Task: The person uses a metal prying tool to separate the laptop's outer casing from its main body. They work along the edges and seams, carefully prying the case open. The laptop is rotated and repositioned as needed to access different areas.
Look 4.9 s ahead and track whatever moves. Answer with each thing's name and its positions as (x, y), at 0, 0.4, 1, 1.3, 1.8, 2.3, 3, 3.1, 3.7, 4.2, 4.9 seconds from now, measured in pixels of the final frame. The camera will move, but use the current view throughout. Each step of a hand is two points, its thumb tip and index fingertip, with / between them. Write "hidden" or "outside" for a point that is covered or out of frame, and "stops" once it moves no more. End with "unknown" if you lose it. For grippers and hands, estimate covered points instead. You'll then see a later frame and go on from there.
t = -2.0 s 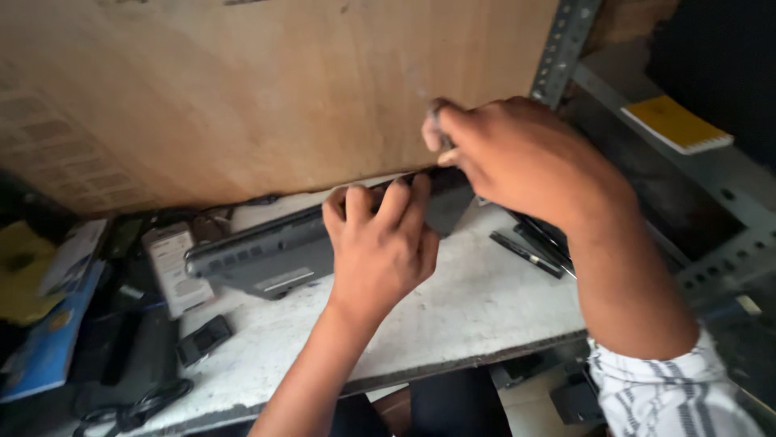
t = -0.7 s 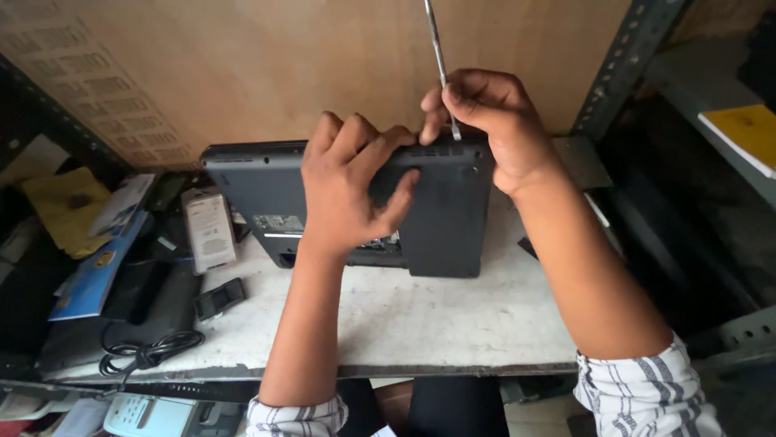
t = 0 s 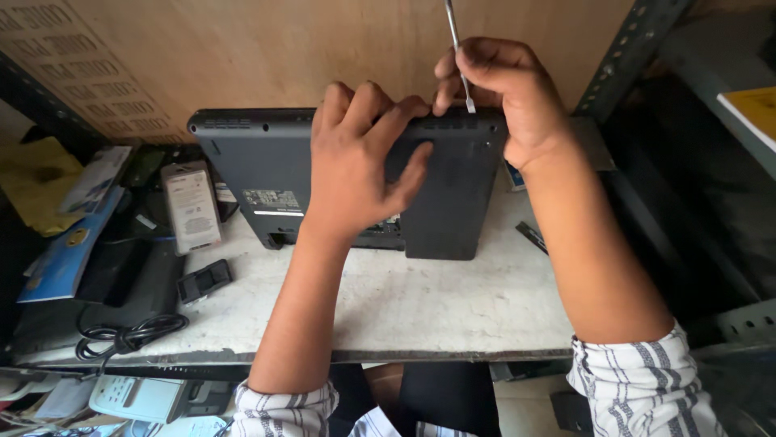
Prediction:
black laptop: (352, 180) (338, 175) (340, 182) (344, 176) (344, 182) stops
metal prying tool: (457, 46) (396, 6) stops
green-handled screwdriver: hidden hidden hidden hidden hidden (606, 227) (541, 191) (534, 202) (507, 203) (506, 204) (502, 196)
right hand: (463, 54)/(450, 72) (549, 28)/(518, 26) (558, 240)/(547, 210) (565, 248)/(538, 221) (576, 247)/(561, 203) (665, 260)/(701, 262) (519, 219)/(549, 232) (525, 220)/(579, 230) (488, 225)/(508, 241) (493, 235)/(506, 237) (501, 209)/(502, 219)

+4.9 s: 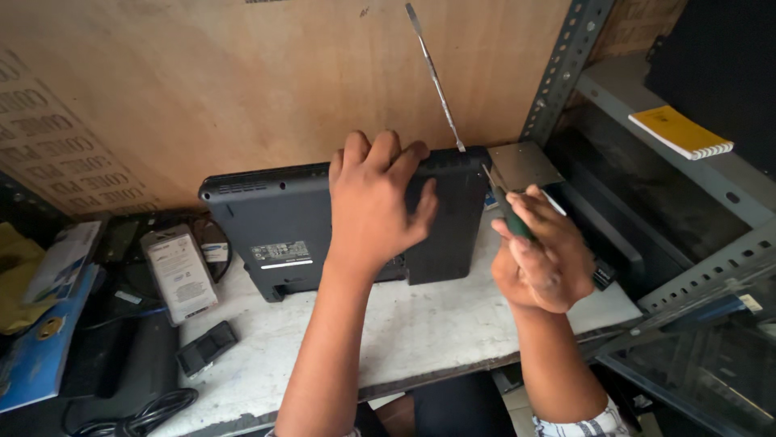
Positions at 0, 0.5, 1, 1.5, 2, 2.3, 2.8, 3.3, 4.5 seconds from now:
green-handled screwdriver: (509, 212) (518, 210) (519, 216) (528, 224) (523, 233) (522, 231) (522, 234) (507, 235) (512, 235)
right hand: (506, 224)/(517, 231) (520, 229)/(545, 237) (517, 241)/(542, 253) (521, 238)/(550, 253) (514, 252)/(537, 273) (509, 249)/(534, 272) (522, 257)/(548, 278) (482, 265)/(503, 290) (494, 261)/(510, 289)

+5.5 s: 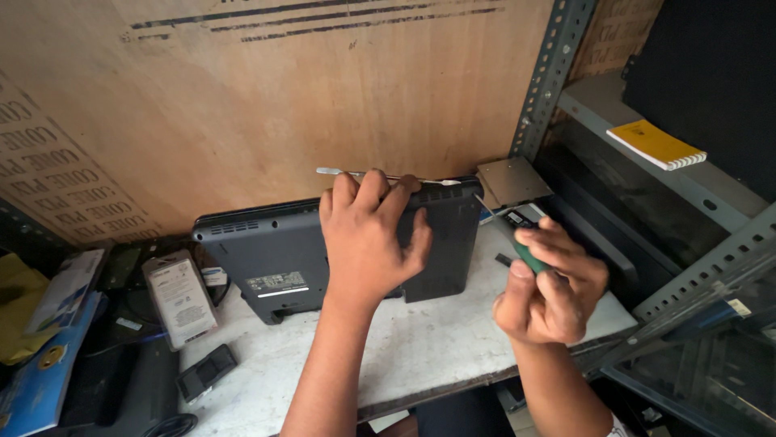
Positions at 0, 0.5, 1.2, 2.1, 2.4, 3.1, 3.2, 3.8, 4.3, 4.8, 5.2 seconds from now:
black laptop: (344, 251) (344, 250) (343, 249) (359, 241) (354, 246) (343, 251) (342, 251) (359, 249) (355, 248) (330, 258) (347, 261)
green-handled screwdriver: (515, 243) (507, 251) (511, 261) hidden hidden (520, 274) (510, 273) stops
left hand: (421, 216)/(413, 182) (421, 213)/(415, 181) (419, 215)/(412, 182) (430, 207)/(417, 171) (421, 215)/(409, 180) (414, 215)/(404, 184) (415, 216)/(404, 184) (438, 211)/(426, 195) (432, 209)/(419, 173) (406, 222)/(395, 189) (419, 224)/(411, 191)
right hand: (520, 263)/(546, 268) (504, 272)/(510, 286) (525, 289)/(530, 296) (403, 314)/(413, 305) (400, 318)/(403, 310) (519, 286)/(523, 284) (483, 307)/(481, 303) (384, 349)/(379, 334) (212, 358)/(208, 344) (437, 364)/(426, 354) (421, 178)/(408, 171)

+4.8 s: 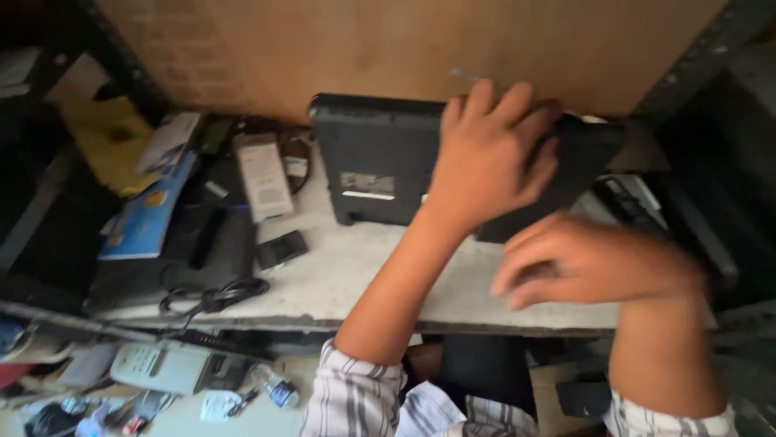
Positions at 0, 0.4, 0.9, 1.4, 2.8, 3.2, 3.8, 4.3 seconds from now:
black laptop: (451, 170) (475, 177) (480, 180) (487, 169) (493, 164) stops
metal prying tool: (533, 97) (533, 97) (561, 115) (743, 20) (722, 34) outside (663, 181) (636, 208)
left hand: (551, 151)/(553, 110) (569, 157)/(577, 115) (571, 157)/(580, 124) (568, 152)/(582, 116) (568, 154)/(584, 112) (572, 155)/(584, 118) stops
right hand: (531, 306)/(519, 294) (581, 105)/(563, 95) (583, 119)/(571, 107) (711, 78)/(707, 44) (686, 76)/(682, 61) (770, 49)/outside (628, 177)/(654, 146) (622, 173)/(654, 147)

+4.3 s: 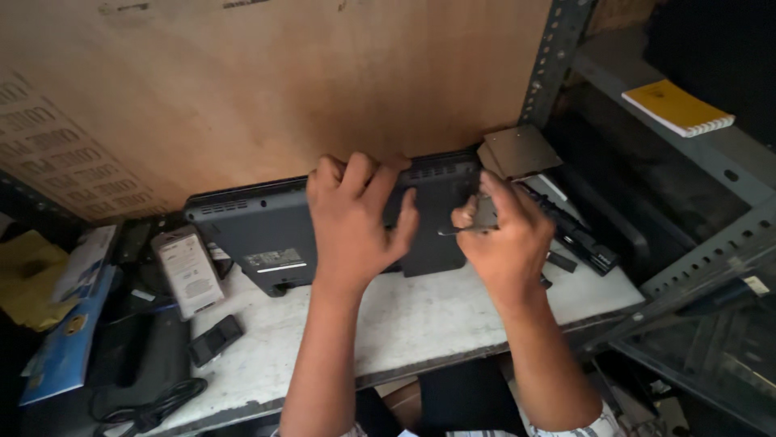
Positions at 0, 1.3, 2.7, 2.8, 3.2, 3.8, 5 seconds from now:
black laptop: (342, 225) (342, 225) (336, 242) (336, 249) (331, 250) (342, 252) (352, 214)
metal prying tool: (483, 229) (491, 246) (522, 183) (543, 175) (666, 125) (513, 227) (559, 143)
left hand: (411, 196)/(405, 163) (410, 199)/(405, 165) (377, 248)/(401, 194) (381, 259)/(404, 210) (397, 268)/(403, 210) (424, 252)/(409, 209) (386, 226)/(340, 201)
right hand: (470, 198)/(483, 171) (474, 206)/(484, 191) (524, 206)/(495, 210) (547, 192)/(513, 200) (639, 169)/(593, 192) (491, 228)/(483, 206) (458, 167)/(509, 191)

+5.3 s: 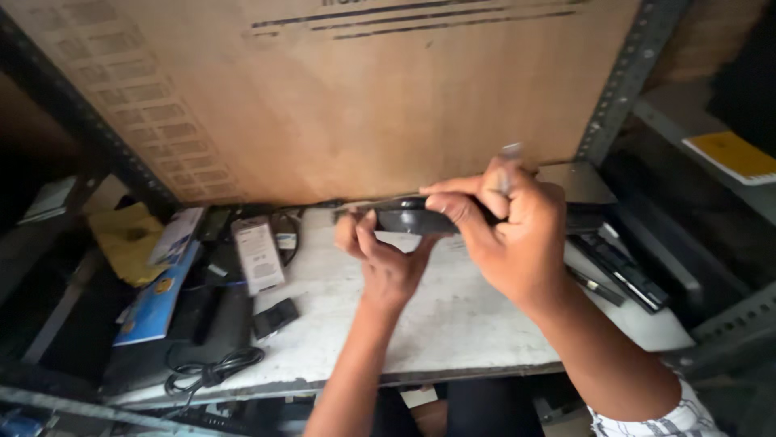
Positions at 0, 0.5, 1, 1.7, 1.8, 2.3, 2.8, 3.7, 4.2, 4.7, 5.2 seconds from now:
black laptop: (443, 215) (421, 214) (415, 216) (408, 222) (408, 223) (403, 223) (393, 213) (401, 210) (409, 208) stops
metal prying tool: (506, 176) (373, 176) (434, 156) (421, 187) (419, 180) (410, 188) (361, 139) (419, 125) (449, 117) (436, 122) (441, 124)
left hand: (440, 228)/(367, 215) (384, 249)/(322, 244) (314, 234)/(316, 266) (333, 237)/(320, 269) (333, 237)/(320, 268) (332, 234)/(318, 264) (322, 211)/(309, 254) (323, 199)/(309, 233) (321, 190)/(312, 205) (327, 195)/(318, 211) (328, 200)/(318, 230)
right hand: (437, 190)/(502, 213) (333, 208)/(369, 201) (413, 173)/(397, 191) (359, 231)/(362, 220) (360, 226)/(364, 214) (349, 224)/(358, 210) (343, 174)/(341, 137) (385, 157)/(408, 138) (409, 147)/(440, 133) (409, 148)/(431, 133) (414, 150)/(434, 134)

